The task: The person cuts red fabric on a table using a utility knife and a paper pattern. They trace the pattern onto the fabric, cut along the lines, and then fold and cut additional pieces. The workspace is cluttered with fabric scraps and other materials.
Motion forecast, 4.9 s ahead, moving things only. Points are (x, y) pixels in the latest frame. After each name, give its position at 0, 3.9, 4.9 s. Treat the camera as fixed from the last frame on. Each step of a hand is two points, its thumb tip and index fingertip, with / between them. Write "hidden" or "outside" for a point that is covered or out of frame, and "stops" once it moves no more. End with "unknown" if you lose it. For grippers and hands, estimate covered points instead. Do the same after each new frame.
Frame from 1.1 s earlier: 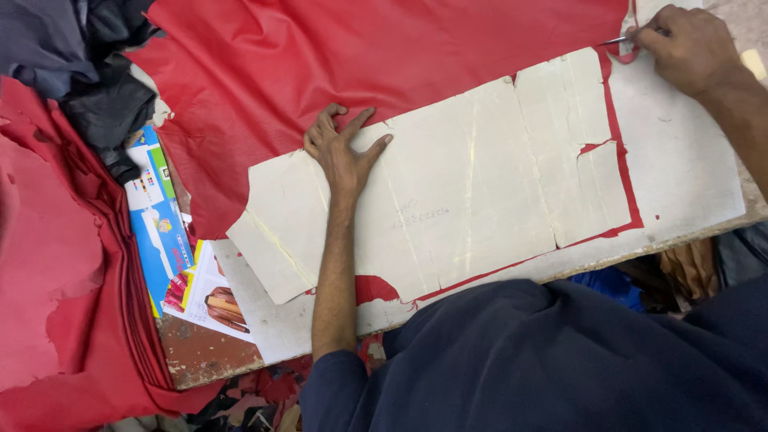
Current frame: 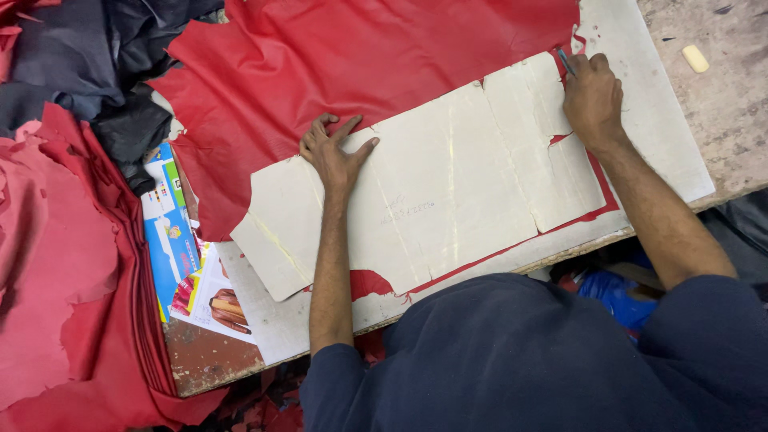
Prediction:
teal utility knife: (566, 64) (469, 261) (410, 87)
left hand: (379, 144)/(358, 120) (360, 137)/(346, 130) (369, 153)/(358, 142)
right hand: (572, 77)/(572, 61) (470, 268)/(465, 250) (409, 124)/(389, 121)

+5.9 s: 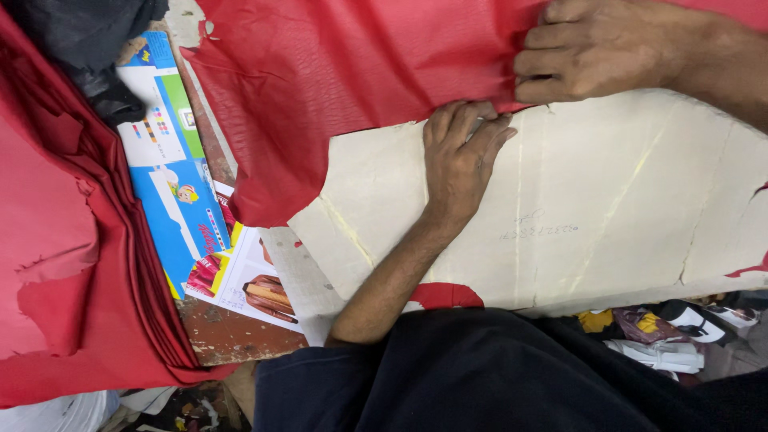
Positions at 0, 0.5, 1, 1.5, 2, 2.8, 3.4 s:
teal utility knife: (588, 9) (654, 54) (594, 212) (556, 305) (618, 326) outside (762, 250)
cream paper pattern: (558, 206) (558, 206) (558, 206) (566, 196) (605, 337) outside hidden
left hand: (512, 131)/(504, 122) (513, 129)/(507, 115) (511, 114)/(503, 94) (499, 85)/(495, 61) (566, 271)/(559, 249) outside (495, 123)/(462, 82)
right hand: (551, 75)/(531, 75) (566, 99)/(546, 86) (591, 212)/(589, 200) (548, 303)/(555, 289) (596, 310)/(640, 306) (749, 290)/(757, 280) (761, 262)/(765, 241)

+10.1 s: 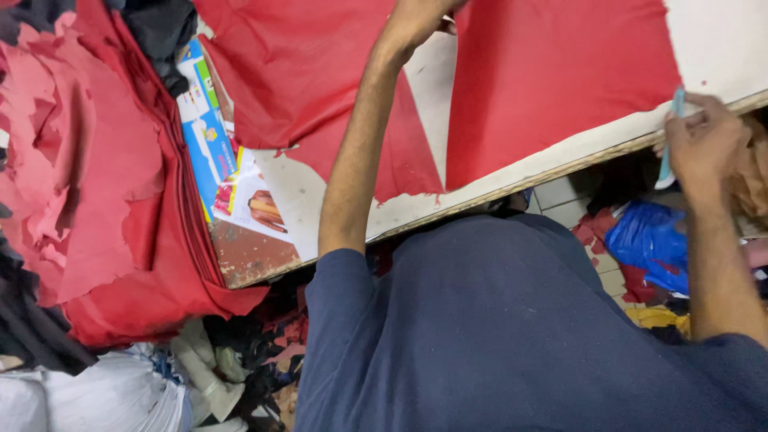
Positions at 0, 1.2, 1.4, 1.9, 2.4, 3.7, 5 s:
teal utility knife: (672, 138) outside stops
large red leather hide: (318, 78) (318, 78) outside outside (451, 86) (473, 76) (452, 41)
rectangular red leather piece: (558, 72) outside outside outside hidden hidden hidden
left hand: outside/(464, 3) outside (270, 123)/(246, 153) (280, 162)/(265, 168) (321, 292)/(316, 300) (348, 154)/(308, 147) (286, 188)/(255, 194)
right hand: (668, 120)/(675, 104) outside outside outside (671, 102)/(659, 102) (630, 146)/(631, 126) outside

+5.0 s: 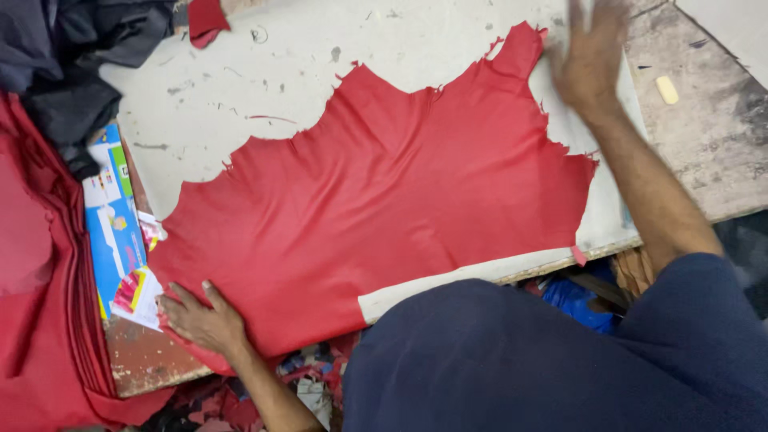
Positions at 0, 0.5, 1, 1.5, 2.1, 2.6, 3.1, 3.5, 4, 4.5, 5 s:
large red leather hide: (384, 198) (384, 198) (384, 198) (384, 198) (384, 198) (384, 198) (384, 198) (384, 198) (435, 201) (413, 215) (413, 215)
rectangular red leather piece: hidden outside (594, 38) (397, 275) (401, 303) (438, 312) (590, 217) hidden hidden hidden hidden
left hand: (206, 281)/(169, 284) (198, 276)/(163, 279) (265, 252)/(248, 238) (353, 268)/(326, 239) (383, 307)/(335, 263) (367, 287)/(327, 264) (610, 269)/(621, 231) (376, 221)/(330, 209) (392, 182)/(339, 172) (573, 186)/(569, 145) (244, 263)/(191, 277)
right hand: (552, 53)/(572, 8) outside unknown

